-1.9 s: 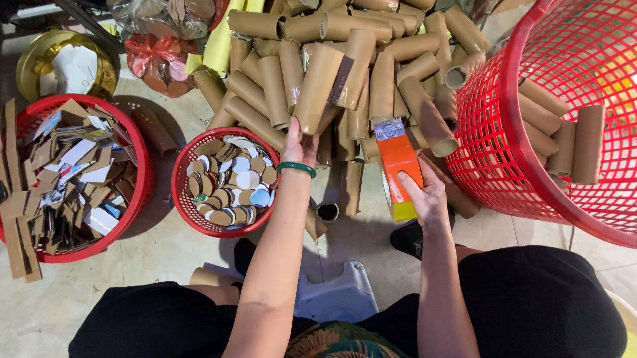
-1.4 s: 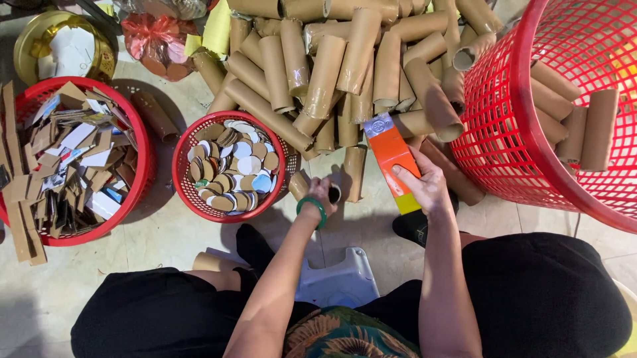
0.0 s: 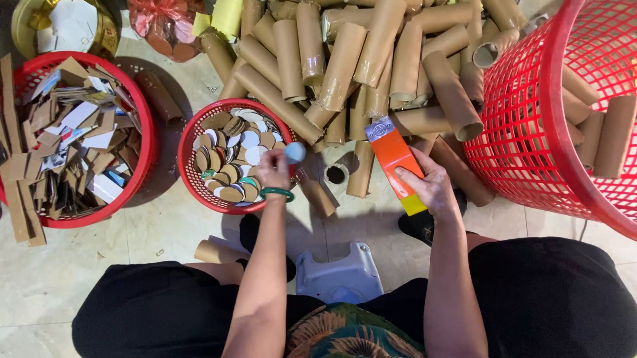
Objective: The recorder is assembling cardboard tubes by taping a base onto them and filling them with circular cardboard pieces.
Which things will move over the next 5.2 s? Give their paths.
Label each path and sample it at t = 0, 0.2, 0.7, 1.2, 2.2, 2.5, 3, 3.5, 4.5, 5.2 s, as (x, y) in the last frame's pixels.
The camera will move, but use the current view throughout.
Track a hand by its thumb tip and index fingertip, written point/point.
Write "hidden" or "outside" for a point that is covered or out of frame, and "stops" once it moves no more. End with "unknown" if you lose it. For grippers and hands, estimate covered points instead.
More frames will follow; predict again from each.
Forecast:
orange tape dispenser with yellow roll: (397, 165) (397, 167) (399, 169) (373, 193) (376, 198) (377, 199) (387, 191) (393, 191) (390, 201) (375, 193)
light blue cardboard disc: (295, 152) (333, 167) (333, 170) (333, 170) (333, 170) (334, 168) (338, 165) (337, 163) (328, 161) (339, 160)
left hand: (285, 156)/(283, 154) (322, 164)/(322, 161) (321, 167)/(318, 163) (327, 160)/(335, 162) (324, 154)/(323, 156) (351, 172)/(329, 154) (346, 173)/(332, 148) (350, 162)/(339, 129) (314, 151)/(310, 152) (346, 159)/(339, 147)
right hand: (397, 171)/(401, 149) (397, 172)/(403, 151) (399, 175)/(405, 153) (387, 210)/(378, 177) (371, 205)/(378, 180) (370, 206)/(375, 182) (358, 217)/(370, 181) (392, 202)/(398, 173) (387, 208)/(387, 183) (350, 208)/(362, 180)

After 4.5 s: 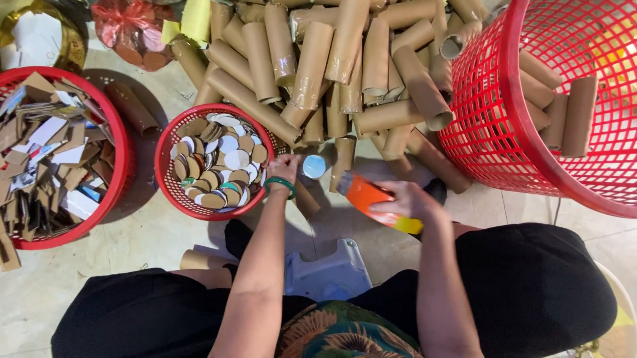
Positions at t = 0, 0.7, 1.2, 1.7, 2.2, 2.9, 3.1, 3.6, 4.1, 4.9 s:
orange tape dispenser with yellow roll: (376, 203) (361, 196) (375, 189) (388, 186) (416, 190) (405, 175) (398, 178) (391, 174) (375, 192) (391, 184)
brown cardboard tube: (314, 174) (320, 174) (317, 166) (310, 171) (350, 156) (454, 21) stops
light blue cardboard disc: (314, 166) (324, 166) hidden hidden hidden (446, 27) stops
brown cardboard tube: (342, 161) (342, 161) (342, 161) (342, 161) (342, 161) (342, 161) (356, 160) (316, 157) stops
brown cardboard tube with taped end: (305, 201) (305, 201) (305, 201) (305, 201) (305, 201) (305, 201) (305, 201) (292, 185) (315, 170) (346, 128)
left hand: (299, 157)/(294, 158) (330, 163)/(323, 152) (331, 168)/(320, 151) (322, 175)/(310, 161) (322, 168)/(322, 173) (332, 172)/(328, 173) (350, 193)/(330, 184) (305, 185)/(283, 174) (314, 173)/(307, 175) (355, 139)/(353, 137)
right hand: (373, 210)/(372, 185) (338, 213)/(348, 183) (366, 197)/(380, 173) (382, 192)/(392, 168) (410, 188)/(423, 166) (400, 177)/(410, 157) (395, 178)/(406, 158) (389, 176)/(398, 155) (366, 190)/(379, 172) (384, 181)/(396, 158)

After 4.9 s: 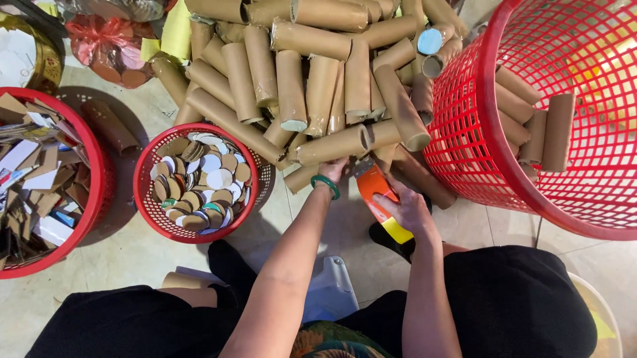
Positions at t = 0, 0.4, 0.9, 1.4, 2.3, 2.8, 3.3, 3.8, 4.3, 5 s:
orange tape dispenser with yellow roll: (380, 200) (380, 198) (386, 206) (374, 206) (365, 206) (365, 206) (365, 206) (358, 203) (364, 207) (351, 215)
brown cardboard tube with taped end: (333, 146) (317, 131) stops
brown cardboard tube: (384, 133) (379, 141) (367, 156) (303, 200) (301, 213) stops
white cardboard disc: hidden hidden hidden hidden hidden hidden hidden (278, 193) (300, 207) (303, 208)
left hand: (345, 153)/(343, 150) (357, 151)/(354, 148) (347, 155)/(342, 156) (300, 199)/(304, 190) (262, 177)/(259, 170) (248, 180)/(249, 164) (246, 182)/(244, 169) (275, 184)/(276, 177) (298, 196)/(295, 193) (304, 190)/(312, 187)
right hand: (374, 197)/(385, 173) (375, 199)/(386, 176) (380, 206)/(388, 180) (370, 211)/(377, 187) (364, 211)/(372, 184) (363, 213)/(370, 188) (361, 213)/(365, 188) (355, 210)/(358, 183) (360, 213)/(366, 186) (370, 229)/(360, 201)

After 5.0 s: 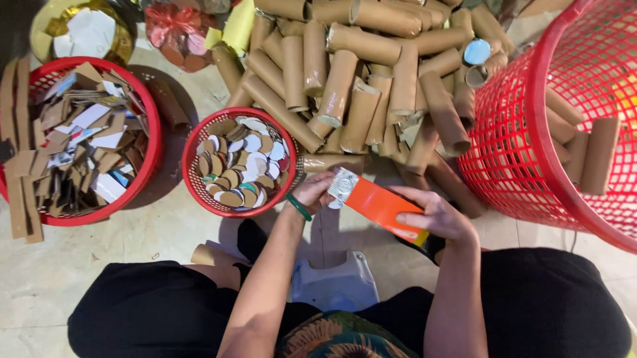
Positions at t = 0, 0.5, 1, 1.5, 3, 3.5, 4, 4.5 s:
orange tape dispenser with yellow roll: (379, 206) (410, 221) (377, 209) (387, 199) (400, 210) (377, 207) (376, 215) (377, 212)
white cardboard disc: (334, 202) (334, 202) (334, 202) (336, 182) (325, 185) (325, 185) (334, 187) (333, 180)
left hand: (331, 179)/(339, 177) (306, 183)/(304, 186) (320, 187)/(308, 178) (338, 192)/(325, 171) (297, 167)/(297, 168) (309, 177)/(308, 179) (346, 185)/(330, 169) (339, 182)/(330, 169)
right hand: (398, 220)/(389, 193) (414, 230)/(408, 210) (370, 217)/(375, 193) (360, 222)/(366, 190) (415, 222)/(400, 192) (371, 218)/(372, 191) (372, 219)/(371, 199) (360, 227)/(366, 196)

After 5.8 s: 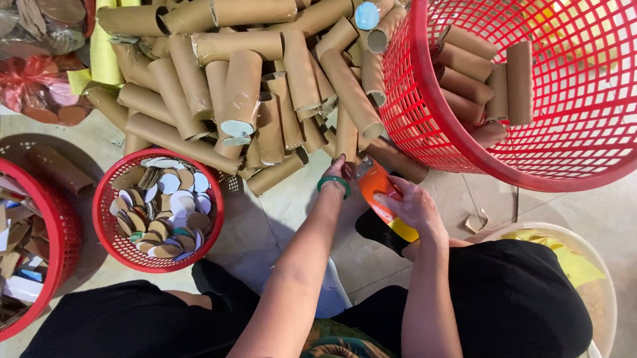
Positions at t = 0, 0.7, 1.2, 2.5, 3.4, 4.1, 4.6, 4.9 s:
orange tape dispenser with yellow roll: (382, 197) (362, 197) (337, 201) (342, 201) (349, 201) (339, 209) (350, 220) (345, 215)
brown cardboard tube: (346, 132) (257, 183) (273, 204) (278, 207) stops
green cardboard disc with red label: hidden hidden (179, 241) hidden (276, 198) stops
left hand: (342, 155)/(342, 161) (270, 177)/(245, 167) (288, 210)/(267, 178) (184, 225)/(180, 226) (265, 194)/(263, 189) (267, 188)/(263, 172) (241, 184)/(244, 185) (252, 188)/(252, 193)
right hand: (375, 198)/(389, 177) (354, 199)/(362, 175) (330, 208)/(338, 180) (335, 210)/(342, 181) (342, 209)/(353, 179) (357, 223)/(347, 190) (374, 234)/(356, 197) (344, 227)/(341, 201)

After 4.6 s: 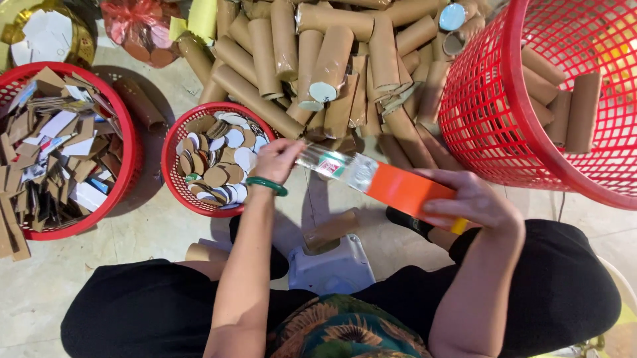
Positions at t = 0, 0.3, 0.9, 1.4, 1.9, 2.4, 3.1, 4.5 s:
orange tape dispenser with yellow roll: (406, 192) (397, 191) (384, 196) (384, 196) (370, 187) (374, 195) (374, 199) (368, 189)
brown cardboard tube: (329, 174) (329, 174) (328, 175) (323, 171) hidden hidden (324, 181) (321, 200)
green cardboard disc with red label: (331, 165) (331, 165) (330, 167) (324, 163) hidden hidden (325, 174) (285, 172)
left hand: (302, 144)/(303, 146) (302, 155)/(301, 161) (346, 174)/(322, 154) (329, 176)/(328, 143) (312, 147)/(328, 149) (321, 158)/(327, 157) (313, 156)/(308, 149) (294, 166)/(286, 164)
right hand: (430, 208)/(415, 173) (396, 201)/(394, 178) (378, 206)/(380, 177) (383, 208)/(387, 175) (390, 210)/(381, 170) (395, 216)/(381, 179) (374, 207)/(375, 181) (362, 210)/(352, 190)

